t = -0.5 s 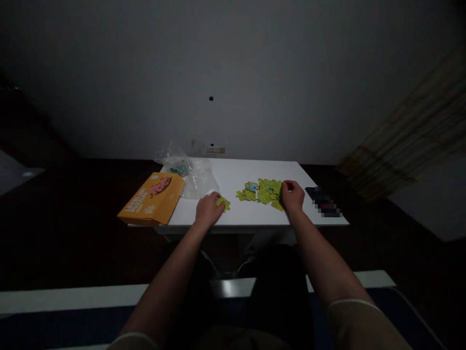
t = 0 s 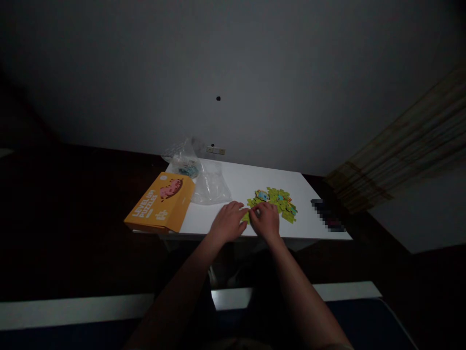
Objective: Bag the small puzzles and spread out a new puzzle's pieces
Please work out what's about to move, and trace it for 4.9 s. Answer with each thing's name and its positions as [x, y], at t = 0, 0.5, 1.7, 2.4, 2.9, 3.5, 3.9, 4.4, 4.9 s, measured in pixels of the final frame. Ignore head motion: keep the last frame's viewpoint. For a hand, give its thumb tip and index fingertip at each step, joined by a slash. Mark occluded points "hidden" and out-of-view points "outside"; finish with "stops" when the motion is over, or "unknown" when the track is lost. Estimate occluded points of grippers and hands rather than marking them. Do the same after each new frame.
green-backed puzzle piece: hidden hidden [245, 196] [240, 193] [237, 191] stops
green-backed puzzle piece: hidden hidden hidden [257, 201] [246, 185] stops
green-backed puzzle piece: hidden hidden hidden [274, 203] [262, 205] stops
left hand: [246, 222]/[248, 211] [248, 225]/[251, 216] [244, 202]/[244, 195] [257, 199]/[253, 200] [245, 193]/[248, 192] [251, 215]/[247, 203] [228, 195]/[227, 191] [257, 210]/[255, 199] [260, 207]/[256, 198]
right hand: [251, 210]/[253, 212] [262, 205]/[262, 201] [277, 200]/[273, 199] [271, 203]/[270, 205] [263, 209]/[265, 210] [278, 199]/[271, 194] [261, 196]/[252, 189] [268, 196]/[267, 184] [269, 196]/[272, 181]

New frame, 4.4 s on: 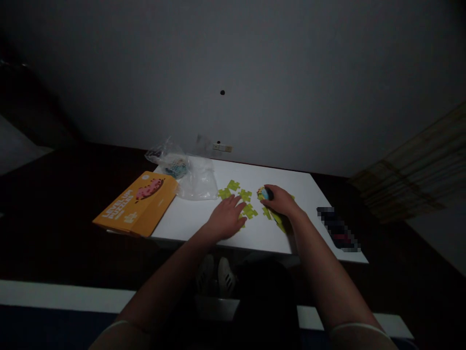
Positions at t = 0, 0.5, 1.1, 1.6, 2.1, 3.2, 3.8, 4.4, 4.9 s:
empty clear plastic bag: [198, 180] [198, 180] [198, 180] [198, 180] [198, 180] [211, 165] [140, 195] [135, 198] [135, 198]
green-backed puzzle piece: hidden [253, 207] [207, 211] [204, 210] [203, 204] [208, 209] stops
green-backed puzzle piece: [264, 193] [266, 194] [252, 180] [249, 185] [253, 187] stops
green-backed puzzle piece: hidden hidden hidden hidden hidden hidden hidden [282, 217] [297, 219]
left hand: [243, 217]/[244, 204] [246, 213]/[244, 202] [200, 208]/[202, 202] [196, 207]/[199, 202] [196, 202]/[196, 196] [201, 176]/[203, 171] [130, 220]/[133, 210] [134, 241]/[144, 221] [226, 222]/[223, 206]
right hand: [262, 200]/[263, 186] [257, 202]/[264, 183] [255, 179]/[252, 178] [256, 190]/[255, 190] [269, 182]/[269, 181] [258, 210]/[252, 208] [276, 227]/[278, 212] [291, 223]/[287, 216] [303, 223]/[302, 220]

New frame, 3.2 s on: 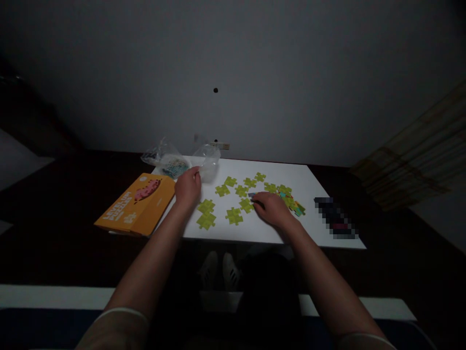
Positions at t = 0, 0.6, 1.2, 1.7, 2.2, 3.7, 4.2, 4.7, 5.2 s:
empty clear plastic bag: [206, 163] [139, 196] [133, 200] stops
green-backed puzzle piece: hidden hidden [280, 210] [295, 211] [220, 212] [226, 209] stops
green-backed puzzle piece: hidden hidden hidden hidden hidden hidden [279, 213] [279, 213] [262, 211]
left hand: [197, 175]/[200, 169] [131, 221]/[133, 211] [134, 240]/[142, 220] [224, 218]/[221, 202] [209, 215]/[206, 197] [259, 195]/[259, 194] [199, 180]/[199, 177] [253, 213]/[252, 195] [209, 175]/[210, 168]
right hand: [255, 205]/[250, 203] [274, 220]/[276, 206] [288, 215]/[285, 209] [300, 214]/[300, 212] [225, 222]/[220, 218] [283, 218]/[286, 206] [276, 216]/[280, 207] [271, 209]/[271, 211] [264, 214]/[261, 208]

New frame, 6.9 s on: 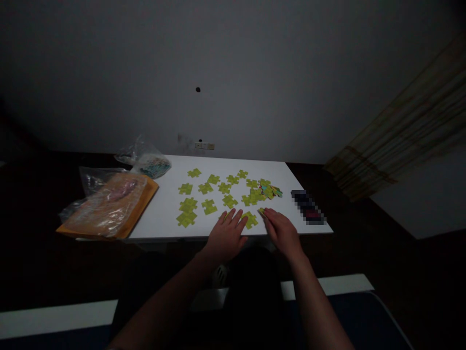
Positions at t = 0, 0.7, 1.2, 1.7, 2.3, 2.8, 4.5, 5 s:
green-backed puzzle piece: hidden hidden hidden [296, 187] [229, 172] [230, 173] [266, 169] [263, 175]
left hand: [247, 238]/[248, 218] [267, 200]/[267, 189] [271, 198]/[269, 197] [273, 200]/[274, 202] [211, 166]/[208, 167] [214, 170]/[211, 167] [227, 167]/[229, 164] [231, 172]/[232, 171]
right hand: [266, 223]/[261, 214] [273, 203]/[266, 194] [283, 194]/[281, 191] [293, 189]/[294, 192] [232, 173]/[227, 172] [228, 170]/[227, 169] [270, 172]/[266, 170] [269, 190]/[267, 186]

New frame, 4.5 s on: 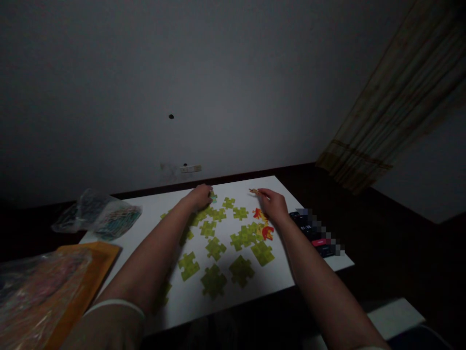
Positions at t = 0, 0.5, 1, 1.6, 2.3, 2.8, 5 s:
green-backed puzzle piece: [159, 273] [159, 273] [159, 273] [159, 273] [159, 273] [159, 273] [176, 258]
green-backed puzzle piece: [267, 232] [267, 232] [267, 232] [265, 233] [276, 232] [277, 235] [277, 235]
left hand: [210, 198]/[212, 194] [215, 205]/[217, 202] [214, 212]/[210, 202] [220, 215]/[216, 202] [244, 238]/[244, 230] [127, 273]/[135, 259] [162, 293]/[172, 279]
right hand: [260, 196]/[255, 193] [263, 218]/[259, 213] unknown

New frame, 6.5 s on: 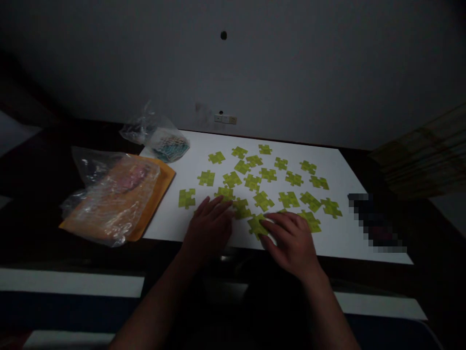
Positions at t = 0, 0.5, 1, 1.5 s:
left hand: [226, 222]/[236, 217] [206, 215]/[210, 211] [222, 201]/[227, 187] [224, 201]/[233, 185]
right hand: [265, 234]/[261, 224] [268, 229]/[263, 226] [252, 189]/[249, 173] [254, 193]/[247, 174]

